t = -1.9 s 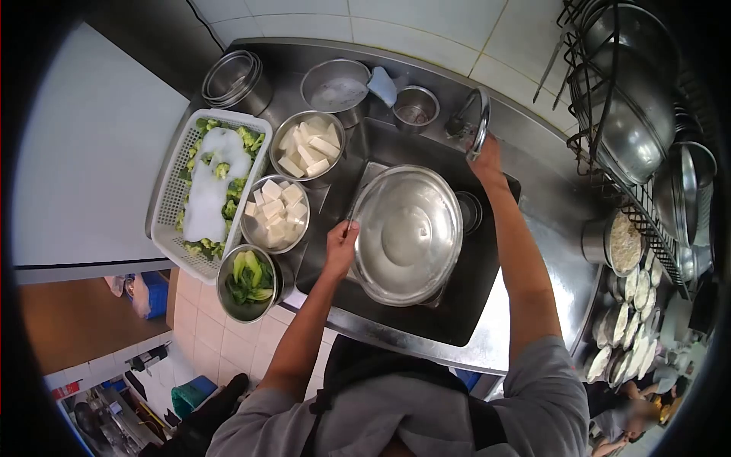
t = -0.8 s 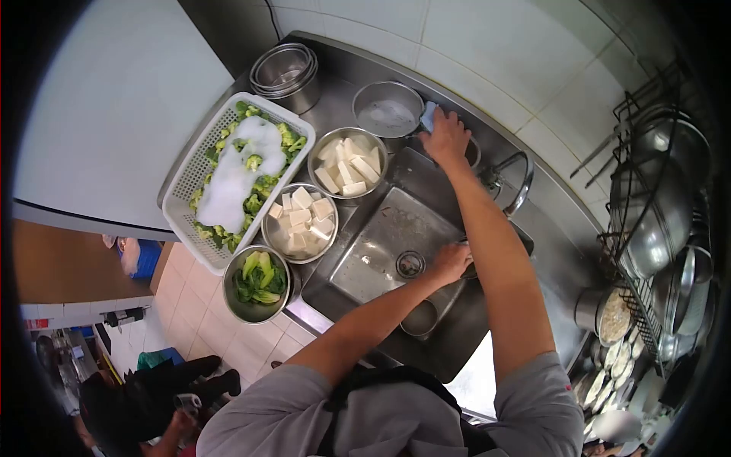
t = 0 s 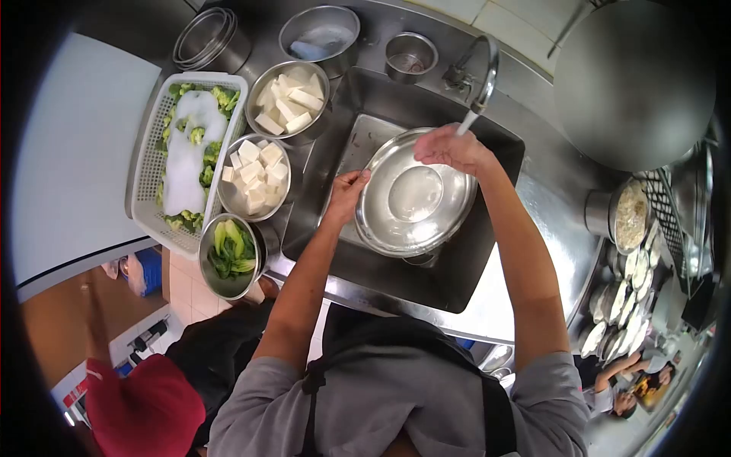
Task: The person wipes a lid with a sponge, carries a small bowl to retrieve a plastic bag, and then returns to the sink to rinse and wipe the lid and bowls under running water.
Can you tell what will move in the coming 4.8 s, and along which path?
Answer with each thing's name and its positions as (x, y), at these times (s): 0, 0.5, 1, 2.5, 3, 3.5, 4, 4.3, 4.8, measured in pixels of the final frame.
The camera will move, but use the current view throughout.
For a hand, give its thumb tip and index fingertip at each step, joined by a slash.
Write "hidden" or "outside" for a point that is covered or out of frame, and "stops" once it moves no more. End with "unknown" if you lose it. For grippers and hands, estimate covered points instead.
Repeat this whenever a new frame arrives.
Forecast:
round steel lid with handle: (416, 193) (431, 193) (433, 196) (435, 186) (440, 152) (418, 199) (404, 185) (410, 192) (418, 171)
left hand: (369, 172)/(374, 177) (385, 165)/(389, 168) (440, 156)/(436, 158) (459, 162)/(447, 148) (375, 182)/(389, 189) (397, 148)/(377, 159) (362, 152)/(355, 166) (395, 187)/(379, 184) (381, 180)/(370, 173)
right hand: (429, 143)/(423, 144) (432, 155)/(420, 152) (448, 144)/(448, 132) (465, 163)/(478, 168) (516, 176)/(507, 190) (454, 166)/(461, 172) (448, 177)/(454, 176) (416, 183)/(421, 169) (446, 163)/(451, 156)

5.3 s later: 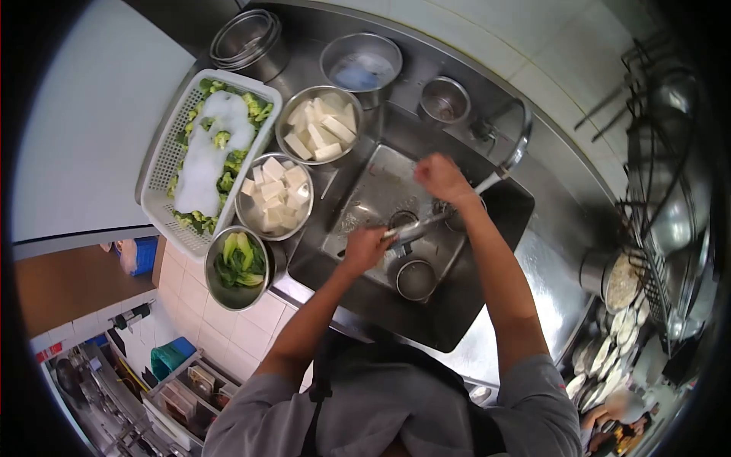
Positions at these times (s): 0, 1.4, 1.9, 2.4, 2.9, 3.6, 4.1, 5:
round steel lid with handle: (413, 231) (393, 259) (381, 277) (373, 274) (380, 274) (391, 276) stops
blue and green sponge: (358, 75) (439, 264) (416, 276) (397, 268) (408, 268) (418, 269) (401, 263) (408, 263)
left hand: (398, 237)/(382, 240) (393, 256)/(374, 250) (380, 274)/(362, 261) (379, 269)/(362, 256) (382, 269)/(364, 253) (399, 275)/(386, 255) (395, 272)/(381, 252) (399, 270)/(381, 251)
right hand: (421, 170)/(423, 172) (438, 265)/(435, 257) (406, 276)/(402, 271) (392, 265)/(390, 260) (403, 261)/(404, 252) (415, 264)/(413, 258) (397, 261)/(395, 253) (409, 264)/(409, 257)

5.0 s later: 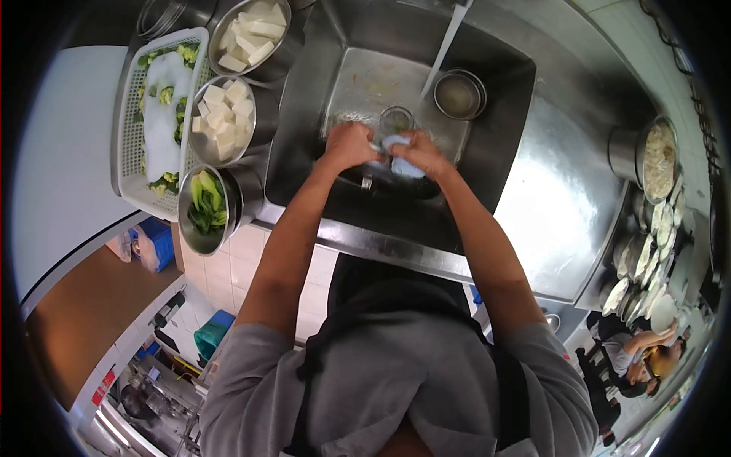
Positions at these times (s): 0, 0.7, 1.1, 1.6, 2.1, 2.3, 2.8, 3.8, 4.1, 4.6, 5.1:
round steel lid with handle: (382, 174) (378, 158) (386, 125) (415, 102) (405, 101) (383, 109) (383, 105) (430, 121) (411, 131) (415, 126) (405, 114)
blue and green sponge: (402, 157) (443, 183) outside outside stops
left hand: (388, 164)/(363, 147) (364, 148)/(338, 140) (386, 118)/(363, 111) (416, 91)/(402, 86) (365, 89)/(366, 91) (329, 114)/(332, 114) (341, 112)/(340, 110) (348, 122)/(351, 113) (368, 167)/(355, 143) (367, 156)/(356, 130) (354, 124)/(359, 105)
right hand: (397, 154)/(398, 147) (443, 174)/(445, 164) outside (431, 45)/(424, 44) (436, 56)/(429, 53) (418, 44)/(409, 44) (401, 50)/(400, 55) (512, 115)/(503, 110) (427, 71)/(436, 56) (403, 78)/(410, 59) (464, 102)/(473, 77)

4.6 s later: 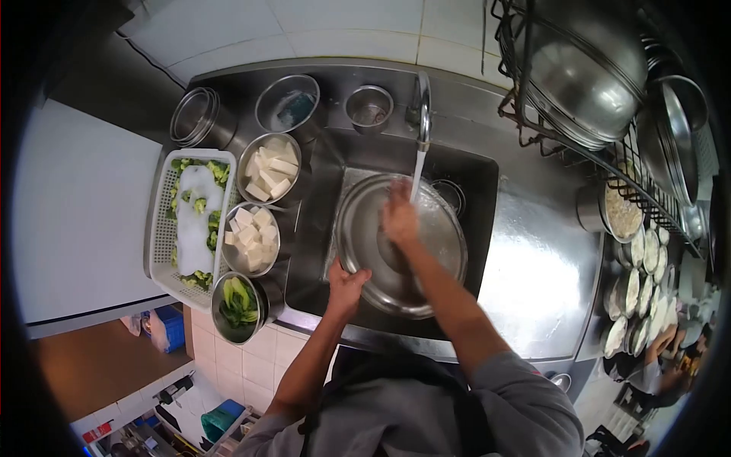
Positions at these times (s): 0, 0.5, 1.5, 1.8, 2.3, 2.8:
round steel lid with handle: (401, 244) (394, 234) (428, 232) (382, 237) (391, 235) (408, 231)
left hand: (366, 272)/(356, 251) (355, 247)/(358, 230) (379, 239)/(371, 233) (373, 236)/(365, 225) (369, 227)/(361, 219) (383, 198)/(374, 193)
right hand: (390, 203)/(394, 186) (440, 216)/(446, 192) (466, 251)/(470, 253) (396, 276)/(402, 266) (398, 163)/(397, 163) (466, 202)/(466, 208)

